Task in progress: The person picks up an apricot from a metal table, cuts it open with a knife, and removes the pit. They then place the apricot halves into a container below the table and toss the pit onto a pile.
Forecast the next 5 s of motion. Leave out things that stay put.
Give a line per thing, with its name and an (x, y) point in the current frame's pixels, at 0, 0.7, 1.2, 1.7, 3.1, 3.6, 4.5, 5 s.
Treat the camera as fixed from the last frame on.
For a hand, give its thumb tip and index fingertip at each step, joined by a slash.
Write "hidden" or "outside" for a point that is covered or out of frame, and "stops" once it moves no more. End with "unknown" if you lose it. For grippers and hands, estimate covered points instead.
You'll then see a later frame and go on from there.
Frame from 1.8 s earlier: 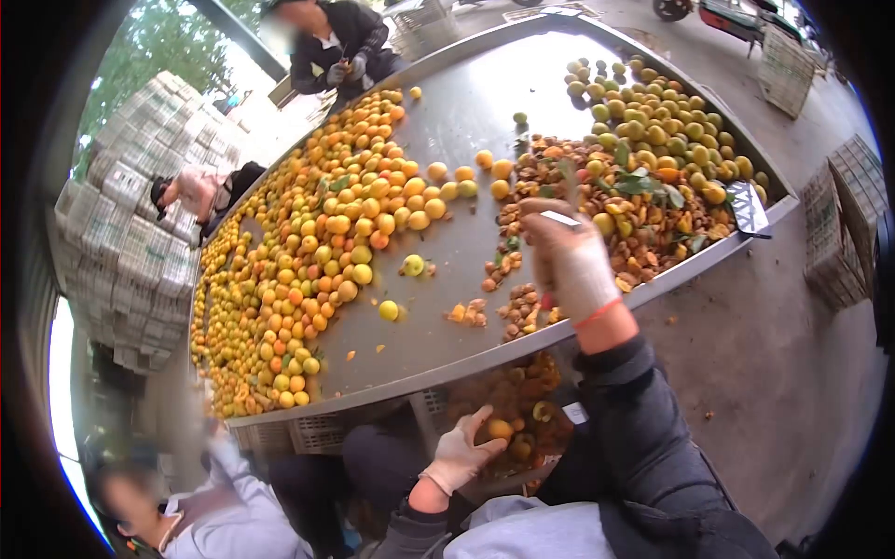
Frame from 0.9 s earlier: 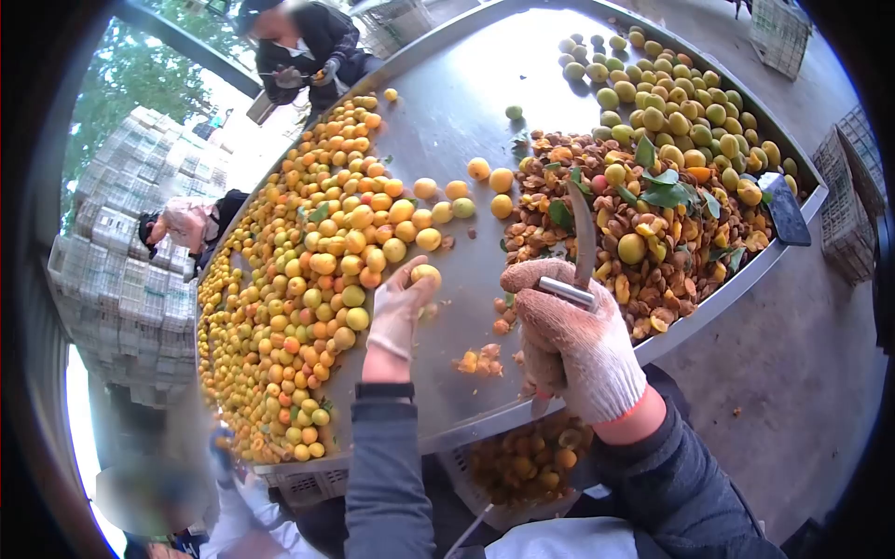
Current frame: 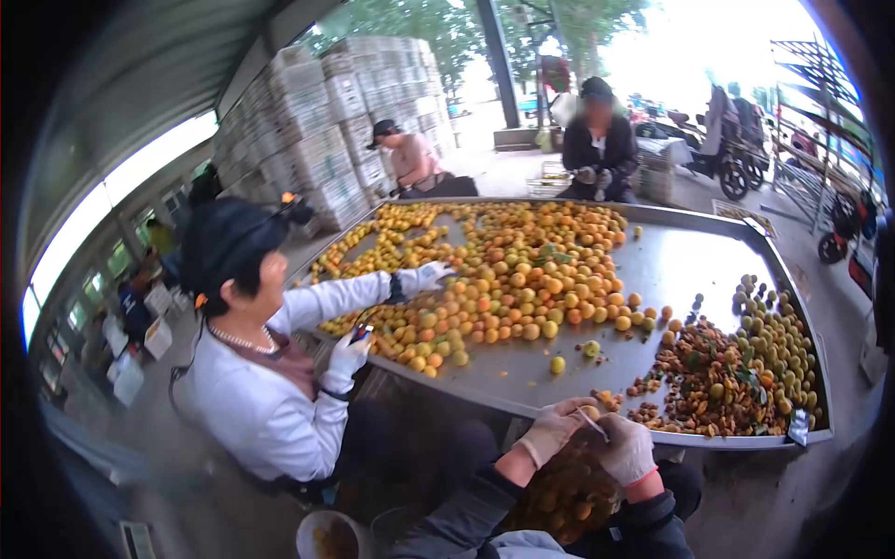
curved knife with red handle: (594, 425) (598, 436) (669, 385) (608, 426) (566, 458) (580, 447) (588, 401) (590, 379)
yellow apricot: (589, 414) (569, 429) (543, 432) (501, 417) (555, 435) (572, 422) (594, 351) (590, 359)
left hand: (579, 409)/(589, 400) (568, 425)/(578, 419) (533, 431)/(550, 411) (496, 424)/(507, 398) (563, 444)/(558, 410) (579, 440)/(576, 405) (601, 356)/(597, 343) (595, 368)/(596, 348)
right hand: (591, 435)/(597, 429) (575, 445)/(577, 446) (641, 397)/(638, 395) (591, 431)/(592, 433) (554, 466)/(552, 457) (569, 450)/(566, 433) (598, 375)/(594, 357) (573, 386)/(571, 386)

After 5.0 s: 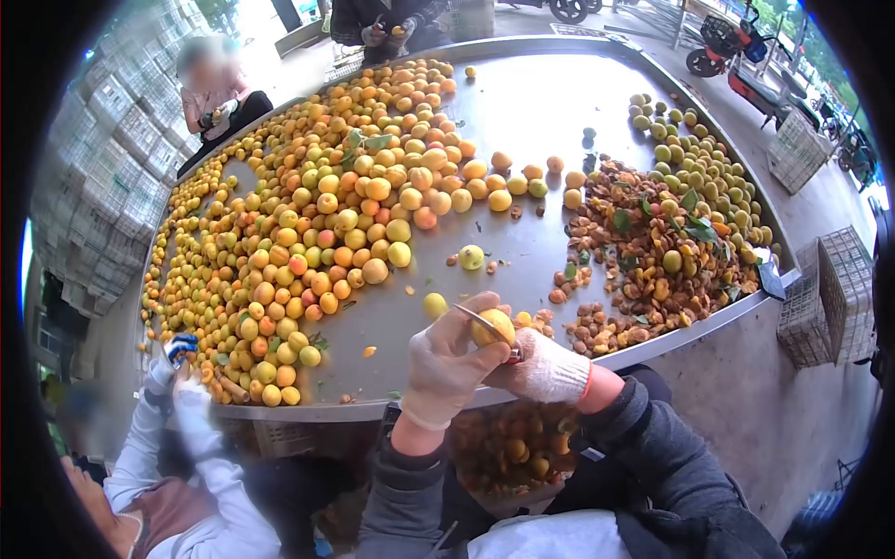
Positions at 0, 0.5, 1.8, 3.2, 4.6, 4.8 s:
curved knife with red handle: (503, 345) (528, 296) (587, 262) (567, 249) (600, 247) (636, 235)
left hand: (508, 345)/(493, 299) (498, 335)/(477, 286) (457, 305)/(499, 317) (457, 311)/(490, 308) (493, 332)/(498, 323) (462, 282)/(453, 278)
right hand: (481, 371)/(477, 369) (504, 329)/(501, 302) (540, 250)/(534, 230) (527, 248)/(527, 231) (576, 254)/(578, 245) (607, 239)/(604, 234)

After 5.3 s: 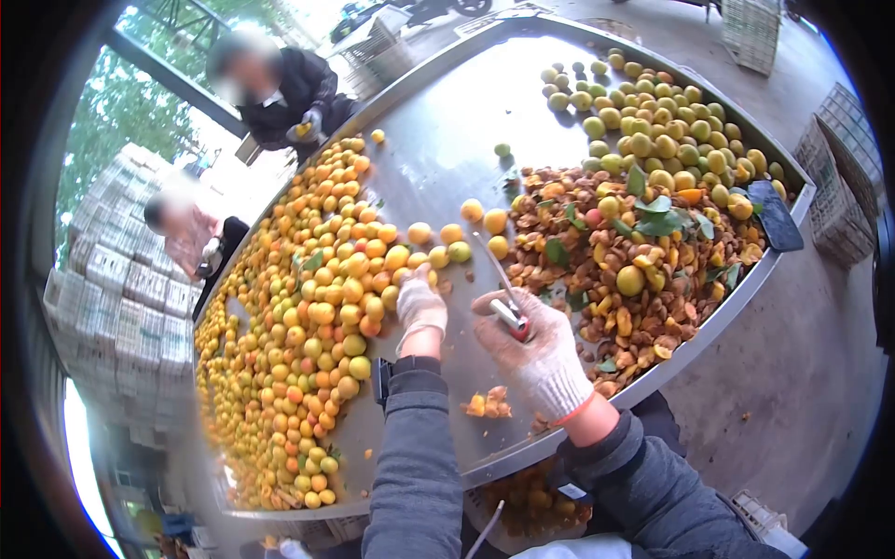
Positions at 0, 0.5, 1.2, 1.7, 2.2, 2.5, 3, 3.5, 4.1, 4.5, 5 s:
curved knife with red handle: (512, 310) (474, 361) (414, 441) (417, 440) (427, 419) (411, 428) (420, 434) (447, 399) (435, 357) (410, 384) (403, 441)
yellow apricot: (424, 277) (408, 358) (370, 434) (390, 439) (396, 435) (400, 446) (359, 437) (416, 441) (423, 444) (416, 438) (408, 431)
left hand: (432, 283)/(423, 265) (408, 369)/(405, 333) (375, 444)/(369, 413) (407, 447)/(384, 420) (407, 444)/(378, 415) (420, 457)/(396, 429) (335, 438)/(364, 411) (388, 426)/(423, 418) (394, 426)/(419, 411) (403, 433)/(420, 419) (390, 414)/(402, 397)
right hand: (482, 324)/(482, 308) (459, 376)/(457, 358) (423, 449)/(413, 441) (419, 463)/(412, 457) (416, 447)/(414, 421) (397, 461)/(402, 432) (409, 441)/(402, 428) (402, 397)/(394, 379) (405, 368)/(396, 357) (386, 404)/(376, 392) (413, 451)/(403, 431)

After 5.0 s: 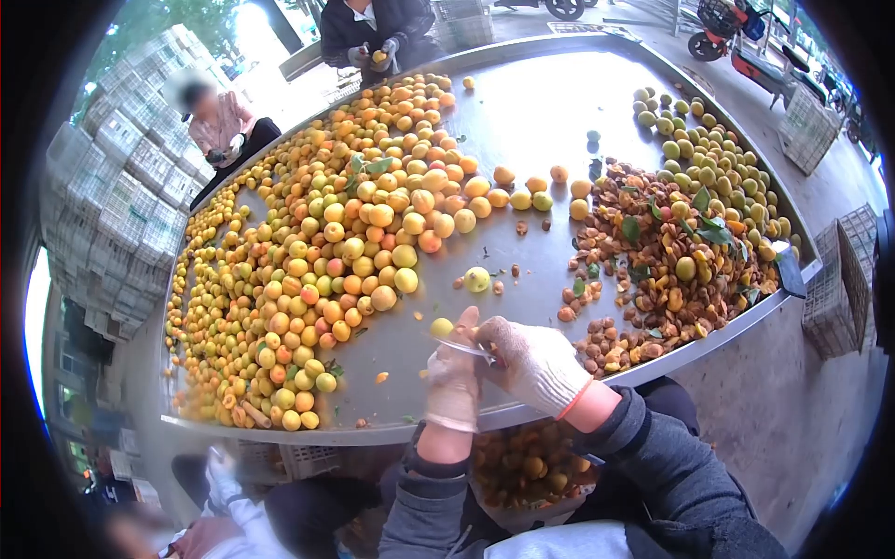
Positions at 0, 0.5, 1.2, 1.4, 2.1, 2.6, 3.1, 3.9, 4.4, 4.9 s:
curved knife with red handle: (478, 352) (482, 364) (613, 274) (587, 306) (575, 292) (499, 357) (487, 356) (498, 358) (501, 355) (493, 356)
yellow apricot: (486, 343) (477, 335) (506, 359) (540, 428) hidden hidden hidden hidden hidden hidden
pale yellow apricot: (383, 298) (383, 298) (383, 298) (383, 298) (400, 304) (450, 327) (450, 334) (470, 340) stops
left hand: (462, 323)/(470, 312) (477, 339)/(475, 318) (520, 368)/(507, 346) (546, 422)/(540, 394) (408, 312)/(392, 294) (435, 338)/(451, 304) (458, 346)/(442, 311) (494, 353)/(466, 320) stops
right hand: (487, 365)/(481, 341) (503, 361)/(487, 344) (584, 281)/(580, 277) (568, 318)/(568, 308) (557, 305)/(554, 289) (498, 367)/(486, 352) (493, 369)/(477, 359) (494, 364)/(479, 354) (497, 365)/(476, 343) (488, 374)/(483, 370)

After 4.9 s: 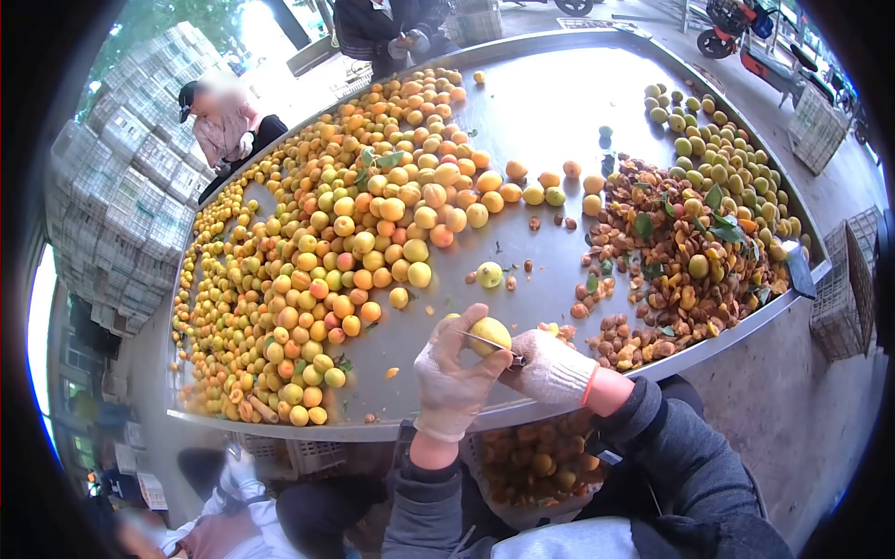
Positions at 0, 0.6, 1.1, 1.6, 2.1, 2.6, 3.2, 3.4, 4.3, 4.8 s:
curved knife with red handle: (506, 352) (498, 347) (504, 342) (532, 319) (525, 319) (602, 282) (556, 261) (563, 260) (570, 274) (501, 317)
pale yellow apricot: (488, 337) (481, 334) (491, 331) (523, 325) (455, 340) (513, 353) (538, 369) (539, 372) (519, 376) (451, 345)
left hand: (515, 352)/(481, 313) (508, 350)/(473, 309) (491, 344)/(469, 303) (520, 339)/(488, 301) (418, 326)/(444, 308) (479, 327)/(505, 318) (494, 335)/(521, 349) (501, 338)/(524, 346) (471, 337)/(516, 338) (424, 339)/(446, 305)
right hand: (501, 370)/(496, 367) (505, 349)/(496, 337) (504, 352)/(490, 342) (507, 340)/(503, 306) (494, 340)/(489, 328) (554, 280)/(549, 261) (516, 283)/(505, 269) (529, 274)/(524, 264) (536, 282)/(531, 269) (472, 339)/(476, 318)

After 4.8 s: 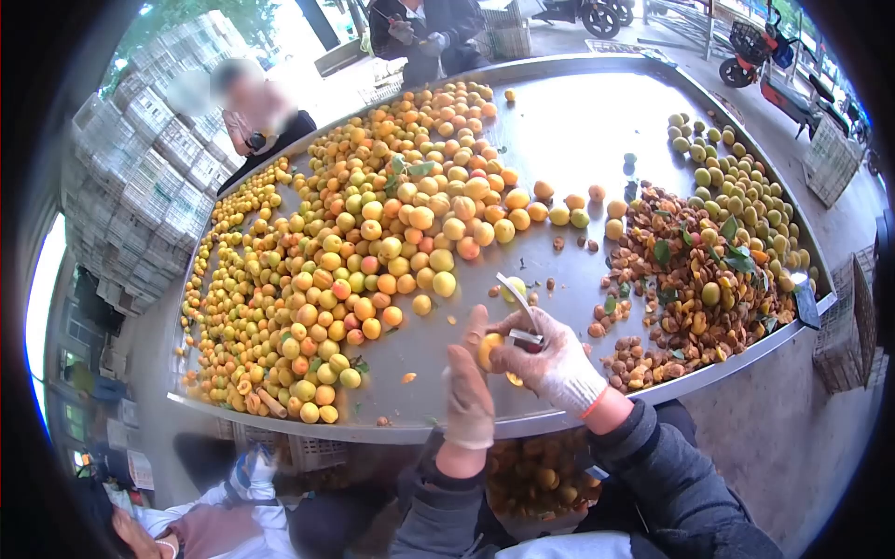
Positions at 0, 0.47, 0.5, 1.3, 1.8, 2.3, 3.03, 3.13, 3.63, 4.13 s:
curved knife with red handle: (529, 330) (519, 348) (518, 350) (620, 295) (646, 312) (596, 303) (591, 306) (562, 326) (601, 310) (661, 292)
pale yellow apricot: (491, 351) (497, 355) (497, 355) (508, 362) (541, 362) (539, 379) (509, 369) (501, 367) (475, 365) (550, 406)
left hand: (455, 345)/(474, 315) (505, 360)/(497, 330) (503, 360)/(495, 331) (477, 343)/(513, 333) (518, 341)/(554, 344) (520, 347)/(541, 365) (476, 329)/(511, 331) (475, 333)/(514, 331) (458, 330)/(467, 324) (575, 419)/(557, 385)
right hand: (500, 348)/(504, 329) (498, 373)/(498, 340) (499, 375)/(498, 343) (579, 288)/(574, 278) (605, 299)/(603, 281) (550, 309)/(549, 293) (545, 310)/(543, 290) (531, 344)/(526, 324) (578, 314)/(591, 279) (642, 299)/(643, 277)

